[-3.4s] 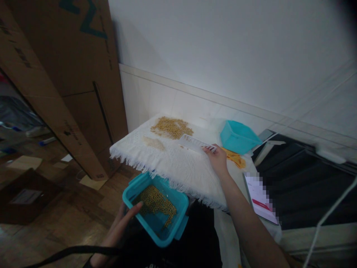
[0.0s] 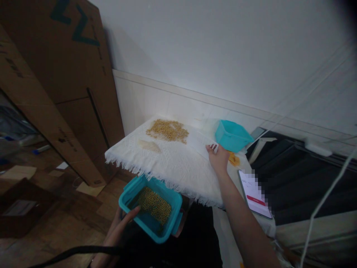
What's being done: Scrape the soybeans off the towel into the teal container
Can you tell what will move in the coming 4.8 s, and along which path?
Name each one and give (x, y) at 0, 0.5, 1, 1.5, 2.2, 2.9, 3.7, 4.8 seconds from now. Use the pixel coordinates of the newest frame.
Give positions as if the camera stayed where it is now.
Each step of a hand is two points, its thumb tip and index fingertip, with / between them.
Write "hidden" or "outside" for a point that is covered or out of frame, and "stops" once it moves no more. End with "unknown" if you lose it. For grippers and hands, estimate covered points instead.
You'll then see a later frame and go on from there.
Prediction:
white slotted plastic scraper: (201, 143) (200, 143) (200, 144) (198, 144) (196, 144) (193, 148) (191, 164) (192, 171)
right hand: (208, 146)/(213, 151) (208, 145)/(212, 150) (208, 145)/(211, 149) (205, 145)/(208, 150) (202, 147)/(205, 150) (198, 150)/(201, 154) (199, 166)/(198, 167) (200, 176)/(196, 174)

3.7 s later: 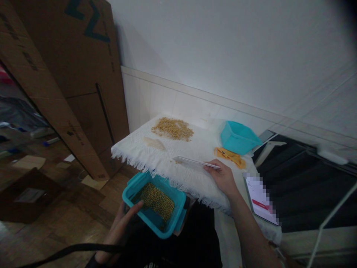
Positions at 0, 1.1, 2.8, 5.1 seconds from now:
white slotted plastic scraper: (196, 163) (197, 171) (196, 139) (199, 143)
right hand: (205, 166)/(203, 167) (206, 176)/(201, 173) (202, 141)/(204, 142) (208, 147)/(207, 146)

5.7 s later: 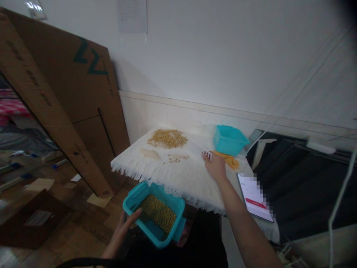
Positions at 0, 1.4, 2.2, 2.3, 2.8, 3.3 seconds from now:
white slotted plastic scraper: (198, 151) (200, 159) (197, 160) (198, 160) (195, 162) (195, 166)
right hand: (204, 155)/(204, 155) (205, 163)/(207, 169) (204, 163)/(206, 169) (204, 163)/(206, 167) (202, 165)/(205, 171) (202, 170)/(205, 175)

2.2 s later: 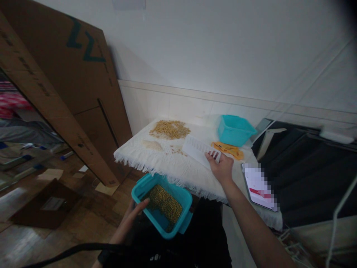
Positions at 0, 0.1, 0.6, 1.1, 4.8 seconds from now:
white slotted plastic scraper: (200, 150) (201, 151) (198, 153) (198, 157) (190, 153)
right hand: (207, 154)/(209, 159) (207, 153)/(209, 158) (205, 156)/(208, 162) (205, 160)/(208, 166) (194, 157)/(198, 164)

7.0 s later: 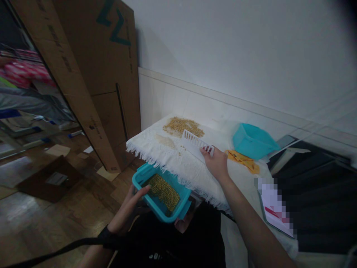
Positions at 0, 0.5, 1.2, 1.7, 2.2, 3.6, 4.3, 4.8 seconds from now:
teal container with soybeans: (162, 191) (161, 191) (161, 189) (162, 191) (159, 194) (156, 195) (162, 199) (163, 202)
white slotted plastic scraper: (197, 144) (197, 152) (192, 173) (194, 181) (203, 146) (172, 136) (182, 148) (173, 135)
left hand: (151, 183)/(147, 177) (151, 183)/(146, 177) (150, 183)/(149, 177) (150, 183)/(147, 176) (147, 186)/(142, 181) (142, 186)/(141, 182) (146, 189)/(145, 182) (147, 189)/(142, 183)
right hand: (202, 149)/(205, 155) (202, 157)/(202, 160) (202, 177)/(193, 173) (202, 182)/(194, 179) (207, 157)/(205, 155) (173, 150)/(172, 148) (191, 150)/(191, 149) (177, 135)/(178, 134)

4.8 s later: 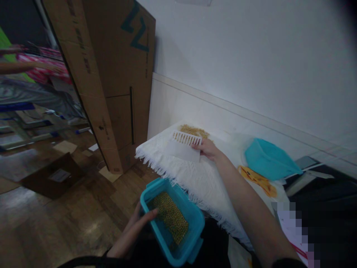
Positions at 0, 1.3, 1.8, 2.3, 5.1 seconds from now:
white slotted plastic scraper: (185, 145) (205, 141) (206, 147) (211, 150) (223, 150)
left hand: (157, 204)/(149, 194) (161, 210)/(157, 205) unknown
right hand: (191, 146)/(191, 144) (210, 142)/(211, 143) (212, 147)/(213, 149) (219, 151)/(219, 153) (228, 159)/(228, 158)

